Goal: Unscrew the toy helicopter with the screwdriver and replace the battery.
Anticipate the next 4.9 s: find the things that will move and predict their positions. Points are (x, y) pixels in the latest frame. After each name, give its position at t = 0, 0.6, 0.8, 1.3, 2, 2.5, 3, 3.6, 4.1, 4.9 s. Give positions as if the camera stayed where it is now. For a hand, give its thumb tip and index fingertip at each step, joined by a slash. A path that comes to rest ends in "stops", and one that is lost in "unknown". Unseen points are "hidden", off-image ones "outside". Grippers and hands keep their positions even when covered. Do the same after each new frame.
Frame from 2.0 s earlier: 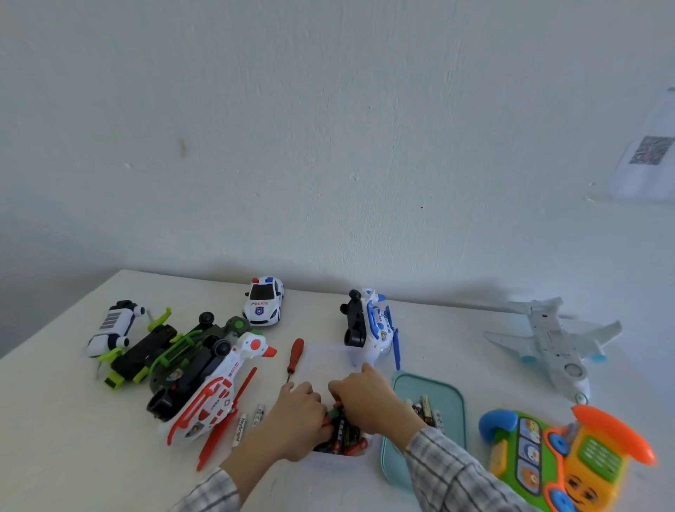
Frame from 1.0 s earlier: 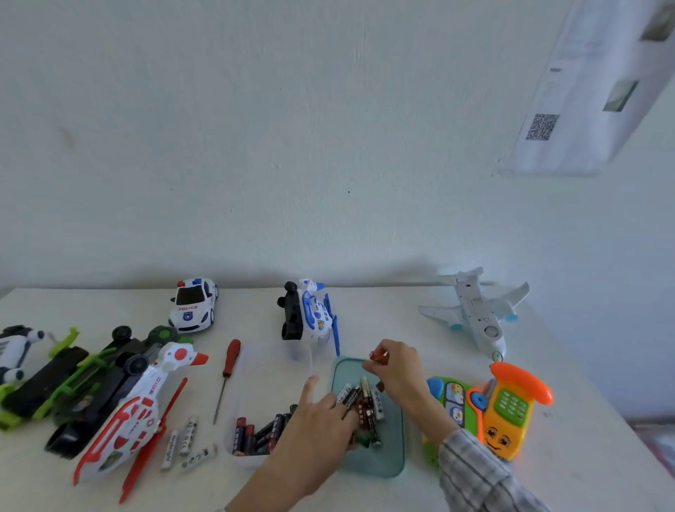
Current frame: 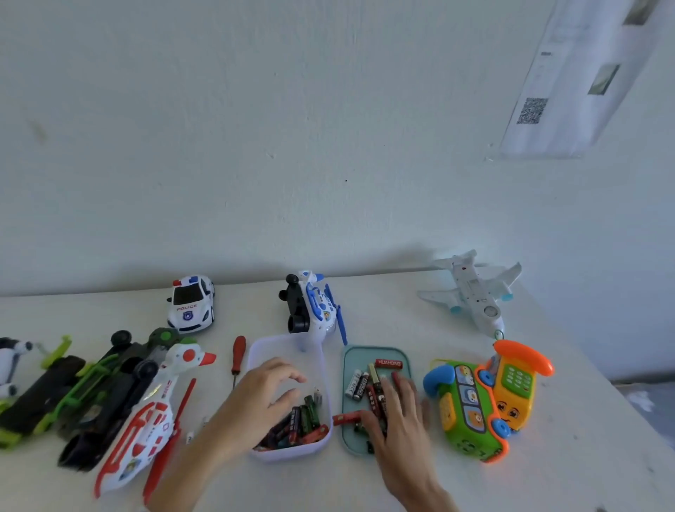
handful of dark batteries: hidden hidden hidden (275, 436) (281, 428) (278, 423) (343, 367) (359, 356) stops
left hand: (301, 390)/(311, 381) (263, 409)/(246, 419) (268, 408)/(252, 418) (278, 408)/(259, 421) (280, 417)/(264, 419) (283, 413)/(294, 409) (341, 347)/(346, 352) (344, 351)/(377, 335) (285, 426)/(316, 395) (284, 413)/(294, 397)
right hand: (368, 403)/(378, 377) (281, 427)/(294, 405) (271, 442)/(293, 412) (285, 424)/(312, 426) (298, 428)/(316, 431) (299, 384)/(316, 406) (400, 370)/(396, 394) (383, 405)/(393, 408) (386, 400)/(390, 400) (304, 430)/(312, 408)

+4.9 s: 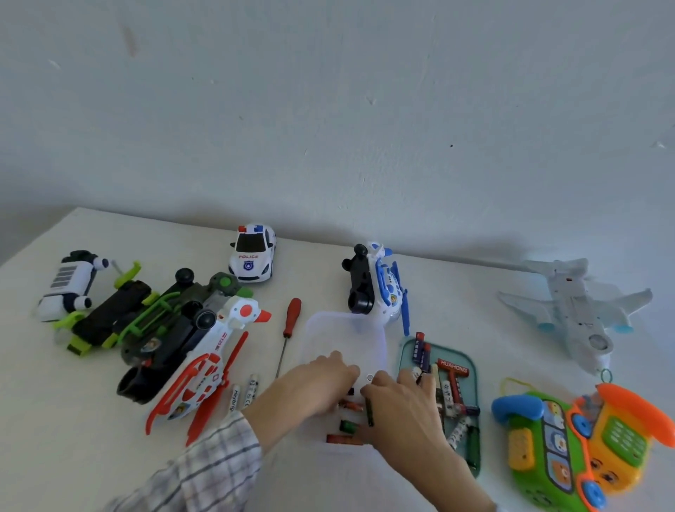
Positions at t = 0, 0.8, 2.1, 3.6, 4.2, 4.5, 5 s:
red and white toy helicopter: (188, 367) (188, 367) (188, 367) (188, 367) (198, 358) stops
left hand: (332, 392)/(344, 377) (325, 352)/(344, 340) (415, 404)/(430, 389) (436, 395)/(438, 377) (201, 388)/(180, 355) (198, 401)/(170, 355) (200, 395)/(186, 361)
right hand: (352, 419)/(362, 396) (356, 409)/(358, 396) (452, 363)/(439, 346) (467, 416)/(466, 422) (306, 456)/(307, 450) (273, 475)/(258, 448) (253, 421)/(254, 420)

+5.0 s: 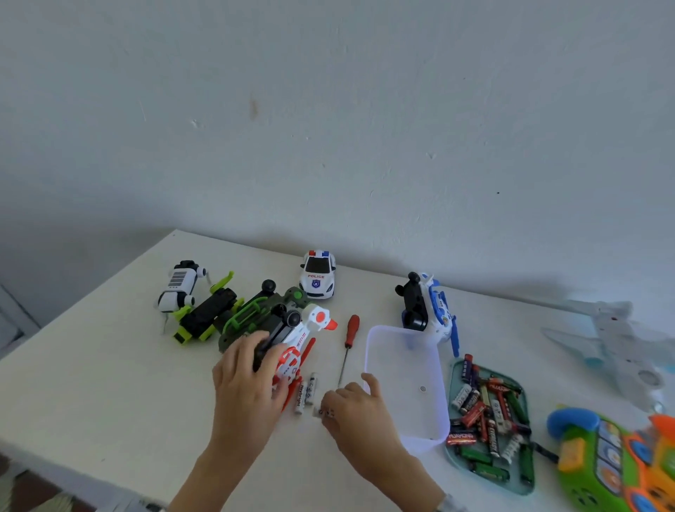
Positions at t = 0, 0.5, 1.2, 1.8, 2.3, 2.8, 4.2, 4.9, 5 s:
red and white toy helicopter: (283, 350) (273, 356) (273, 356) (273, 356) (273, 356) (284, 345) (307, 389) (322, 385) (318, 383)
white battery: (325, 413) (408, 398) (387, 423) stops
pair of white batteries: (306, 394) hidden hidden (366, 378) (410, 401) (402, 413) stops
green battery: hidden hidden hidden hidden (492, 471) (492, 471) (487, 472) (387, 394) (379, 392)
left hand: (284, 381)/(279, 349) (320, 396)/(319, 383) (331, 391)/(332, 382) (367, 396)/(370, 382) (415, 413)/(416, 391) (319, 355)/(305, 338) (330, 424)/(301, 371) (330, 387)/(315, 371) (326, 386)/(316, 369)
right hand: (327, 409)/(326, 409) (406, 390)/(403, 382) (408, 404)/(401, 401) (443, 396)/(442, 396) (544, 410)/(537, 407) (544, 437)/(537, 445) (488, 472)/(506, 476) (387, 365)/(384, 370) (379, 362)/(374, 369)

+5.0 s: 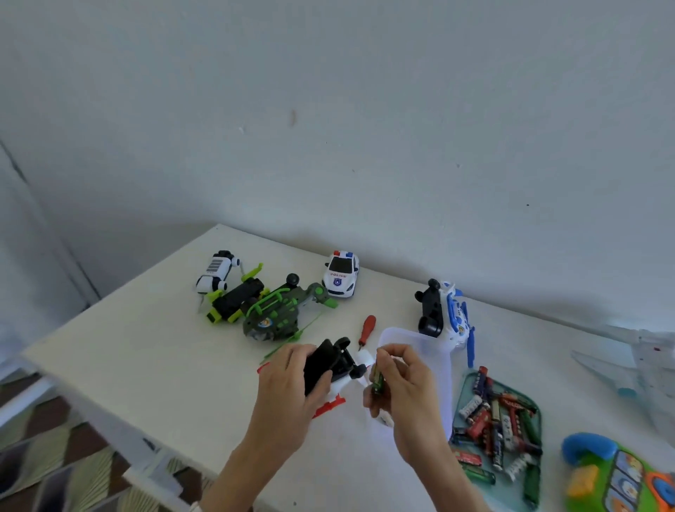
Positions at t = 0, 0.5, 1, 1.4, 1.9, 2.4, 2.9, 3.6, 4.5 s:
red and white toy helicopter: (325, 372) (318, 379) (323, 388) (321, 390) (320, 387) (317, 385) (316, 385) (323, 385) (321, 390)
green battery: (378, 383) (331, 367) (324, 378) (319, 386) (321, 383) (324, 377) (326, 377) (328, 376) hidden
green battery: (478, 474) (478, 474) (478, 474) (478, 474) (478, 474) (478, 474) (493, 460) (363, 375) (331, 372)
left hand: (329, 371)/(322, 356) (338, 388)/(310, 368) (341, 396)/(317, 373) (337, 394)/(310, 371) (335, 392)/(310, 370) (331, 395)/(310, 375) (333, 396)/(311, 378) (334, 395)/(315, 373) (336, 397)/(320, 360)
right hand: (381, 355)/(375, 362) (334, 351)/(343, 359) (329, 360)/(337, 369) (331, 358)/(343, 378) (336, 365)/(335, 389) (488, 431)/(480, 432) (482, 463)/(481, 456) (366, 373)/(378, 372) (333, 363)/(344, 370)

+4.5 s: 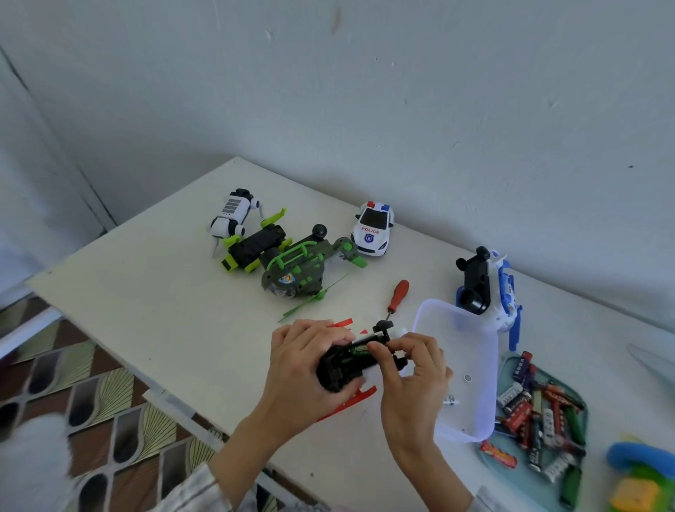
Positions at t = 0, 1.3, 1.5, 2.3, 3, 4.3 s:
red and white toy helicopter: (349, 364) (343, 353) (343, 351) (349, 357) (340, 346) (354, 334)
green battery: (571, 487) hidden hidden (427, 367) (350, 336) hidden
left hand: (368, 377)/(353, 335) (365, 375)/(351, 327) (366, 373)/(351, 327) (367, 378)/(354, 335) (364, 362)/(346, 291) (366, 338)/(371, 328)
right hand: (368, 340)/(379, 347) (555, 437)/(555, 442) (572, 470)/(568, 461) (414, 364)/(417, 339) (367, 362)/(337, 347) (361, 346)/(383, 290)

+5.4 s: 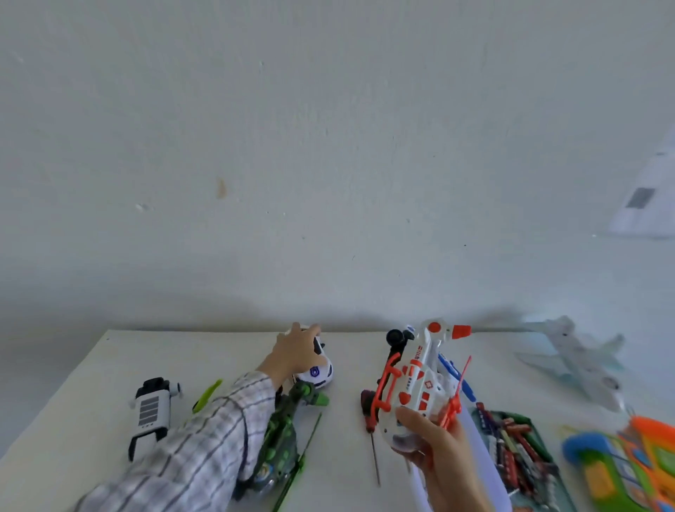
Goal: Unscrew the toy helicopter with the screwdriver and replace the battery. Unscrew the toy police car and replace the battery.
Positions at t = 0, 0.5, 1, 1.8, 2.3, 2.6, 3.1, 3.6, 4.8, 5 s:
red and white toy helicopter: (418, 393) (336, 345) (328, 349) stops
white toy police car: (312, 362) (298, 416) (278, 446) (278, 446) (273, 456) (299, 459) (386, 474) (366, 447) outside outside
red-handled screwdriver: (370, 428) (370, 428) (370, 428) (370, 428) (370, 428) (370, 428) (370, 428) (370, 428) (385, 406) (455, 470)
green camouflage toy helicopter: (277, 445) (277, 445) (277, 445) (277, 445) outside outside outside stops
black and lime robot dog toy: (209, 399) (209, 399) (199, 429) (181, 487) (168, 501) stops
left hand: (324, 361)/(317, 342) (301, 408)/(294, 379) (265, 407)/(255, 362) (186, 481)/(196, 448) outside/(262, 464) outside/(249, 454) outside/(341, 421) (362, 460)/(285, 437) outside/(337, 449) outside/(354, 452)
right hand: (392, 427)/(409, 393) (318, 360)/(334, 354) (309, 355)/(337, 338) outside/(239, 490) (278, 483)/(290, 436) (300, 482)/(320, 427) (388, 444)/(406, 419) (400, 430)/(382, 429) (383, 409)/(370, 387) (386, 449)/(393, 457)

